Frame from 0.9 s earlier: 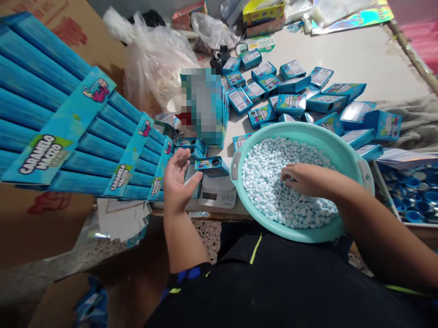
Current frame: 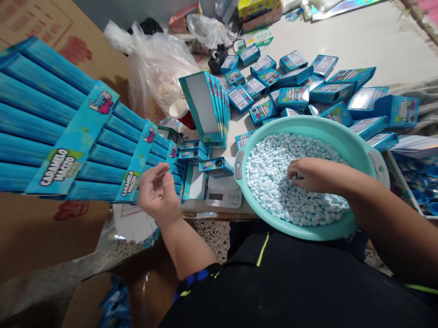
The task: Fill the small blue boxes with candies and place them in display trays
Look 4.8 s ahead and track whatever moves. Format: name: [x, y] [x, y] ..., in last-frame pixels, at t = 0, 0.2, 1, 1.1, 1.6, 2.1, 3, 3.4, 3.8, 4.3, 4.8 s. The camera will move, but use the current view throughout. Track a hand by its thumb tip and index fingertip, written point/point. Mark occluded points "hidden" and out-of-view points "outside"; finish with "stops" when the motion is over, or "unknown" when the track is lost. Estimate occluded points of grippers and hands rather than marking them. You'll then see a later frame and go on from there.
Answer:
small blue candy box: [216, 167] [216, 167] [237, 161] [232, 158] [233, 154] [236, 157] [216, 163] [216, 163] [216, 163] [212, 163] [191, 169]
left hand: [171, 173]/[165, 166] [177, 172]/[175, 165] [233, 169]/[232, 148] [230, 168]/[228, 146] [230, 164]/[233, 139] [232, 164]/[235, 141] [184, 173]/[171, 155] [129, 206]/[133, 202] [142, 197]/[146, 195] [224, 161]/[215, 155] [202, 166]/[193, 163]
right hand: [292, 184]/[289, 184] [292, 183]/[290, 184] [296, 181]/[292, 182] [296, 181]/[292, 182] [300, 179]/[294, 182] [286, 169]/[277, 161] [295, 186]/[289, 182] [294, 180]/[292, 184] [293, 176]/[290, 180] [291, 181]/[287, 178] [288, 183]/[284, 177]

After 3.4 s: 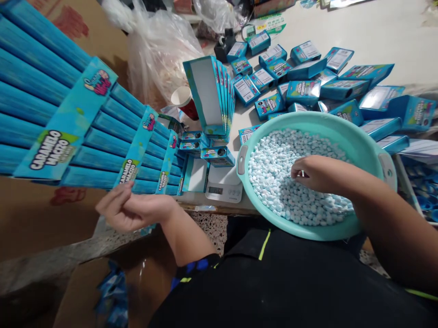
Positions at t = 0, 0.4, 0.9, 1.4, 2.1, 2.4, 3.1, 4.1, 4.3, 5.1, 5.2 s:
small blue candy box: [218, 156] [218, 156] [213, 156] [191, 161] [188, 158] [184, 159] [188, 156] stops
small blue candy box: [247, 135] [247, 135] [247, 135] [247, 135] [247, 135] [247, 135] hidden [268, 131] [270, 129] stops
left hand: [126, 195]/[130, 192] [140, 187]/[144, 186] [226, 155]/[217, 148] [203, 159]/[193, 155] [205, 162]/[198, 166] [213, 154]/[210, 164] [251, 130]/[241, 130] [276, 136]/[258, 127] [277, 131]/[260, 121] [266, 135]/[243, 115] [267, 141]/[247, 123]
right hand: [296, 179]/[293, 182] [295, 174]/[292, 178] [293, 179]/[289, 176] [290, 180]/[286, 175] [287, 182]/[280, 167] [287, 200]/[282, 186] [282, 182]/[278, 158] [271, 188]/[274, 172] [266, 176]/[269, 177] [284, 140]/[277, 144] [286, 137]/[280, 139]

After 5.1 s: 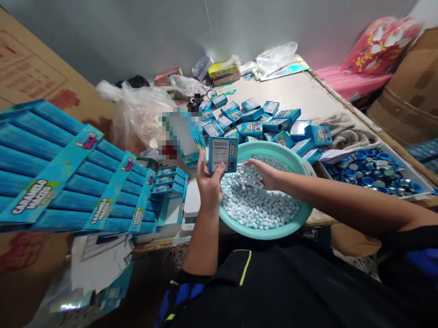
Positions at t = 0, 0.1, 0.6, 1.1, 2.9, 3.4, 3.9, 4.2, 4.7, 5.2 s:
small blue candy box: [223, 155] [222, 156] [241, 173] [241, 188] [246, 175] [246, 176] [246, 178] [246, 179] [244, 176] [247, 175]
handful of pale blue candies: [250, 176] [249, 173] [251, 168] [254, 164] [259, 154] [257, 159] [257, 164] [255, 166] [253, 161] [254, 158]
left hand: [222, 162]/[206, 151] [224, 167]/[210, 156] [243, 179]/[237, 168] [237, 197]/[242, 171] [260, 181]/[247, 167] [260, 182]/[246, 172] [261, 187]/[248, 174] [260, 188]/[249, 176] [254, 183]/[247, 170] [256, 180]/[249, 168]
right hand: [242, 164]/[238, 168] [243, 162]/[240, 164] [247, 159]/[246, 161] [250, 155]/[248, 156] [259, 136]/[259, 143] [256, 142]/[259, 147] [253, 147]/[258, 153] [251, 151]/[255, 157] [251, 149]/[254, 153] [254, 145]/[256, 151]

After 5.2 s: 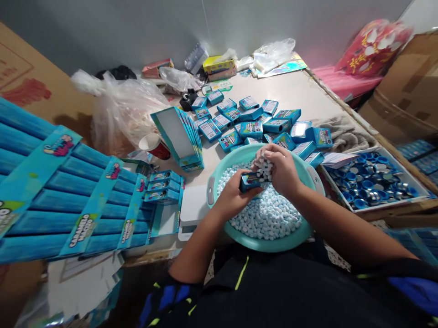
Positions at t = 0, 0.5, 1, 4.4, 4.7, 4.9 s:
small blue candy box: [252, 183] [253, 187] [252, 182] hidden [234, 167] [232, 173]
right hand: [263, 153]/[265, 160] [260, 157]/[261, 164] [263, 158]/[263, 166] [238, 189]/[241, 187] [244, 206]/[246, 193] [243, 211]/[240, 194]

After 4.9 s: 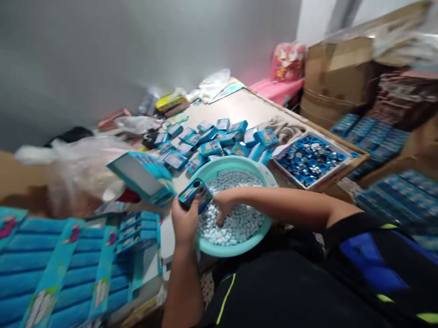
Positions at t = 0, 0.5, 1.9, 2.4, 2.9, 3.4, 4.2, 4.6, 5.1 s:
small blue candy box: [196, 196] [194, 198] [205, 197] [199, 200] [201, 199] [201, 197] [155, 234] [163, 236] [163, 236]
left hand: [199, 192]/[190, 192] [199, 198]/[187, 191] [211, 202]/[201, 191] [207, 200]/[197, 192] [210, 199]/[200, 190] [208, 199]/[198, 191] [161, 230]/[148, 233] [136, 252]/[107, 258] outside
right hand: [219, 227]/[215, 212] [202, 198]/[203, 195] [199, 176]/[203, 184] [197, 192]/[196, 193] [202, 189]/[203, 195] [204, 184]/[200, 185] unknown

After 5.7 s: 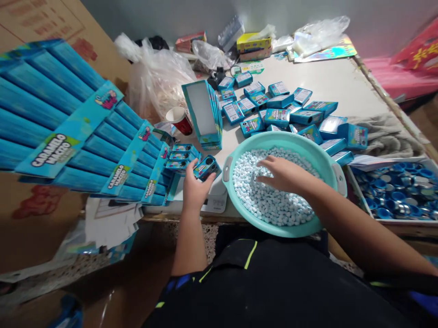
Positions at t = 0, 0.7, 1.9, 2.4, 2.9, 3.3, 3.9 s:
small blue candy box: [206, 169] [249, 155] [267, 162] [256, 158] stops
left hand: [214, 174]/[198, 160] [255, 160]/[245, 146] [272, 173]/[269, 156] [263, 165]/[256, 151] [262, 166]/[257, 152] [261, 165]/[254, 150] [264, 167]/[257, 151]
right hand: [257, 180]/[255, 170] [258, 189]/[263, 188] [288, 134]/[283, 139] [279, 140]/[277, 142] [273, 147]/[269, 151] [274, 149]/[267, 156] [277, 155]/[266, 158]

